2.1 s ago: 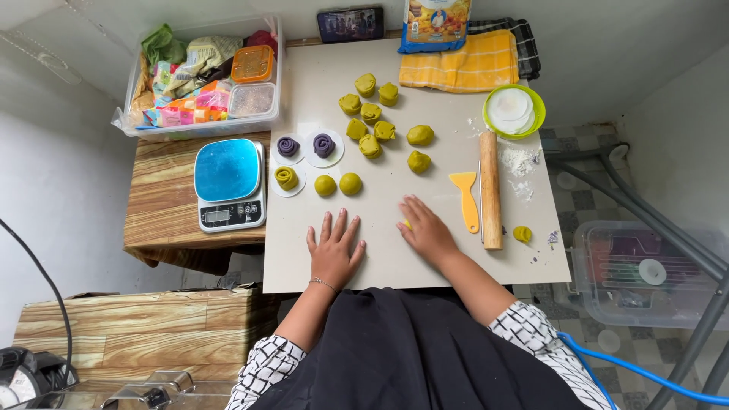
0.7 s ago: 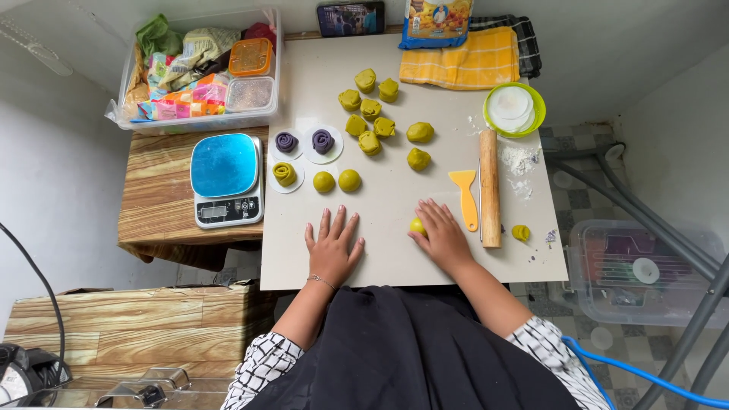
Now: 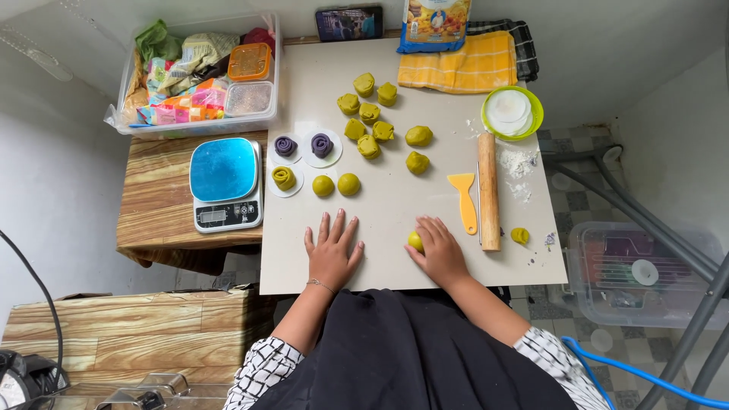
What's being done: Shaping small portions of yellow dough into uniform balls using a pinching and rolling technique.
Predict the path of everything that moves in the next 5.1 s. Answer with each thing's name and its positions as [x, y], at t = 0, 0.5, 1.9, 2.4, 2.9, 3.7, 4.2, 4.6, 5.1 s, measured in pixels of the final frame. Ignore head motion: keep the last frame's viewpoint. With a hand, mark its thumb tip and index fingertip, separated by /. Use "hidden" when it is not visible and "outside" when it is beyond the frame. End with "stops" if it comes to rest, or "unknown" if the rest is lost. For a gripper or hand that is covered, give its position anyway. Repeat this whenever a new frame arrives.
smooth yellow dough ball: [416, 240] [406, 255] hidden hidden [415, 235] [418, 238] [421, 240] [416, 233] [412, 225]
right hand: [406, 247]/[415, 227] [405, 262]/[399, 246] [409, 255]/[402, 237] [387, 245]/[383, 229] [406, 241]/[412, 218] [386, 239]/[390, 217] [417, 251]/[422, 228] [394, 252]/[388, 229] [403, 229]/[410, 205]

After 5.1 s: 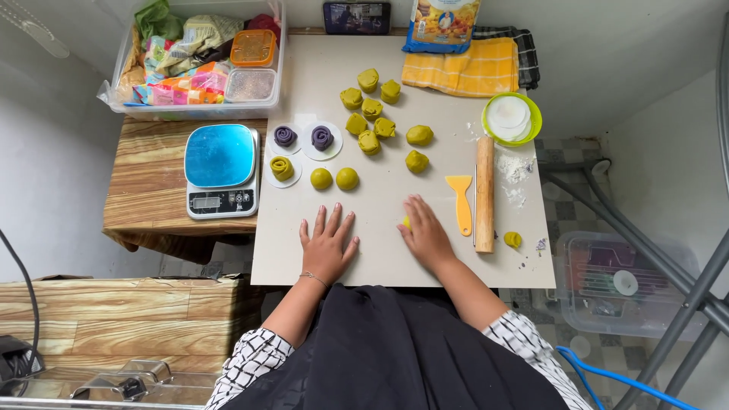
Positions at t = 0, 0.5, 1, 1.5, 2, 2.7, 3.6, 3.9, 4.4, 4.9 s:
smooth yellow dough ball: [407, 223] [412, 238] [395, 236] [405, 236] [415, 235] [408, 243] [377, 194] [373, 176] stops
left hand: [355, 238]/[353, 215] [355, 238]/[353, 215] [356, 238]/[353, 215] [356, 238]/[353, 215] [356, 238]/[354, 215] [349, 242]/[352, 228] [365, 201]/[364, 192] [361, 197]/[359, 175] [364, 201]/[361, 174] [367, 201]/[364, 172]
right hand: [398, 226]/[406, 203] [413, 253]/[414, 227] [390, 250]/[388, 224] [394, 229]/[392, 211] [410, 248]/[417, 223] [407, 256]/[409, 233] [376, 207]/[386, 184] [371, 184]/[378, 164] stops

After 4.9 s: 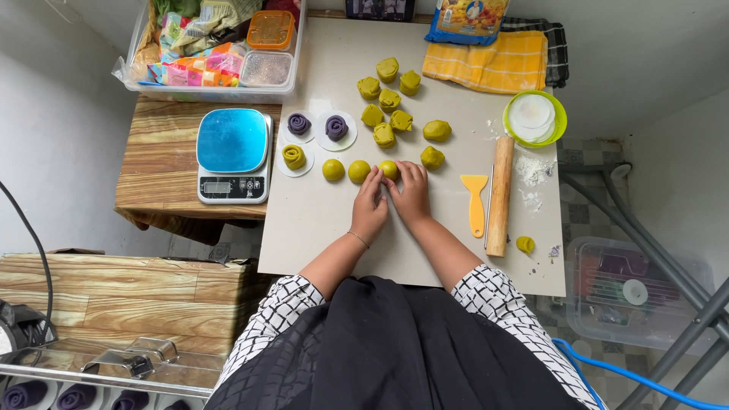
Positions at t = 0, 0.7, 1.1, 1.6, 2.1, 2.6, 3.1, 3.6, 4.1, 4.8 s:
yellow dough portion: [432, 157] [432, 157] [427, 158] [426, 166] [410, 206] [413, 208] [402, 208] [399, 200] [407, 204] [404, 214]
left hand: [382, 198]/[382, 169] [385, 201]/[381, 171] [397, 210]/[410, 197] [397, 211]/[410, 200] [399, 208]/[407, 199] [400, 210]/[407, 200] [405, 221]/[411, 195] [402, 207]/[404, 187] [410, 210]/[417, 208] [400, 202]/[417, 205]
right hand: [383, 178]/[396, 161] [393, 177]/[402, 160] [413, 167]/[429, 145] [421, 174]/[426, 159] [404, 221]/[410, 198] [418, 215]/[416, 207] [408, 223]/[411, 204] [406, 224]/[408, 193] [404, 218]/[407, 195] [409, 225]/[398, 200]

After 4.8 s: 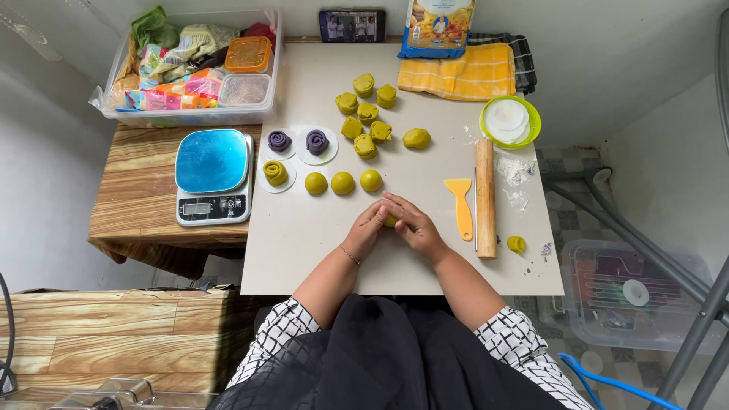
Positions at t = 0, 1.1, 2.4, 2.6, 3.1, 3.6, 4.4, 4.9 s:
yellow dough portion: [390, 220] [403, 210] [402, 210] [405, 214] [393, 211] [398, 208] [395, 218] [400, 217]
left hand: [383, 204]/[400, 207] [399, 214]/[406, 202] [396, 211]/[394, 192] [402, 224]/[401, 200] [386, 207]/[387, 209] [396, 217]/[393, 186] [395, 218]/[400, 204] [403, 221]/[404, 211]
right hand: [393, 225]/[380, 202] [394, 214]/[391, 204] [399, 218]/[402, 204] [404, 213]/[406, 209] [387, 222]/[394, 200] [404, 208]/[401, 200] [381, 236]/[393, 193] [402, 221]/[396, 212]

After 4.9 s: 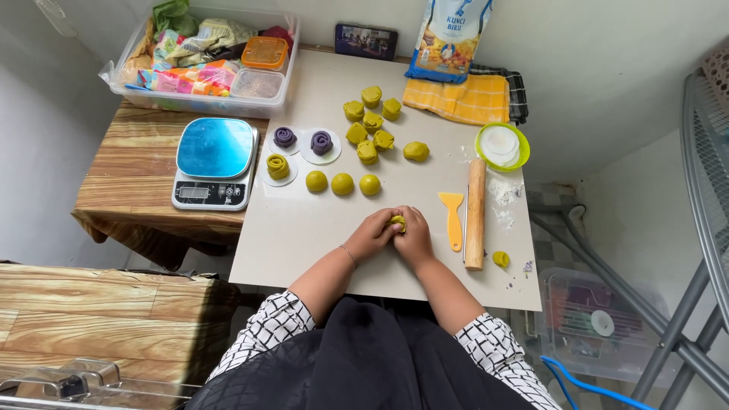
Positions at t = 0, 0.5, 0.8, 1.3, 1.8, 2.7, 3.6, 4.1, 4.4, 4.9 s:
left hand: [401, 225]/[402, 217] [384, 214]/[391, 215] [383, 207]/[394, 213] [400, 232]/[401, 204] [386, 219]/[391, 217] [390, 223]/[393, 212] [396, 223]/[400, 205] [385, 226]/[396, 205] [392, 229]/[400, 210] [386, 217]/[388, 199]
right hand: [398, 226]/[394, 216] [375, 239]/[385, 199] [378, 238]/[387, 199] [394, 212]/[392, 207] [398, 223]/[380, 199] [379, 239]/[382, 199] [401, 215]/[398, 200] [383, 224]/[399, 225] [388, 227]/[396, 218] [387, 225]/[393, 204]

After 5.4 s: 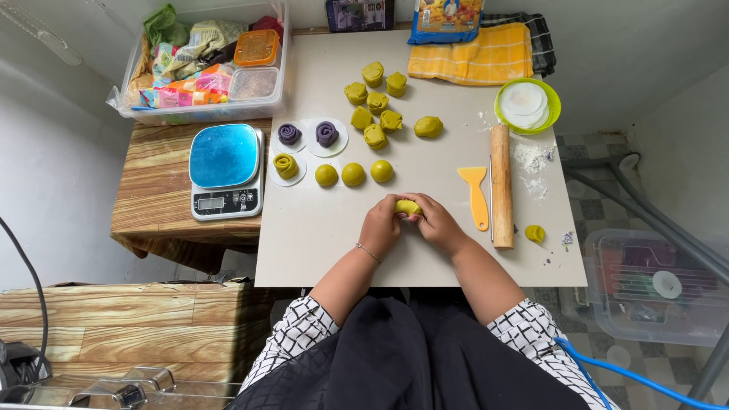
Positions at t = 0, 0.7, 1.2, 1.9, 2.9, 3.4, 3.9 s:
yellow dough portion: [408, 207] [401, 205] [404, 213] [405, 210] [401, 212] [409, 206] [391, 203]
left hand: [403, 212]/[401, 202] [397, 205]/[396, 191] [400, 207]/[407, 197] [416, 220]/[410, 199] [403, 206]/[407, 215] [408, 215]/[415, 214] [397, 211]/[399, 193]
right hand: [406, 218]/[401, 196] [406, 222]/[407, 185] [402, 230]/[405, 192] [401, 219]/[407, 194] [390, 225]/[397, 197] [416, 202]/[403, 193] [391, 229]/[392, 184]

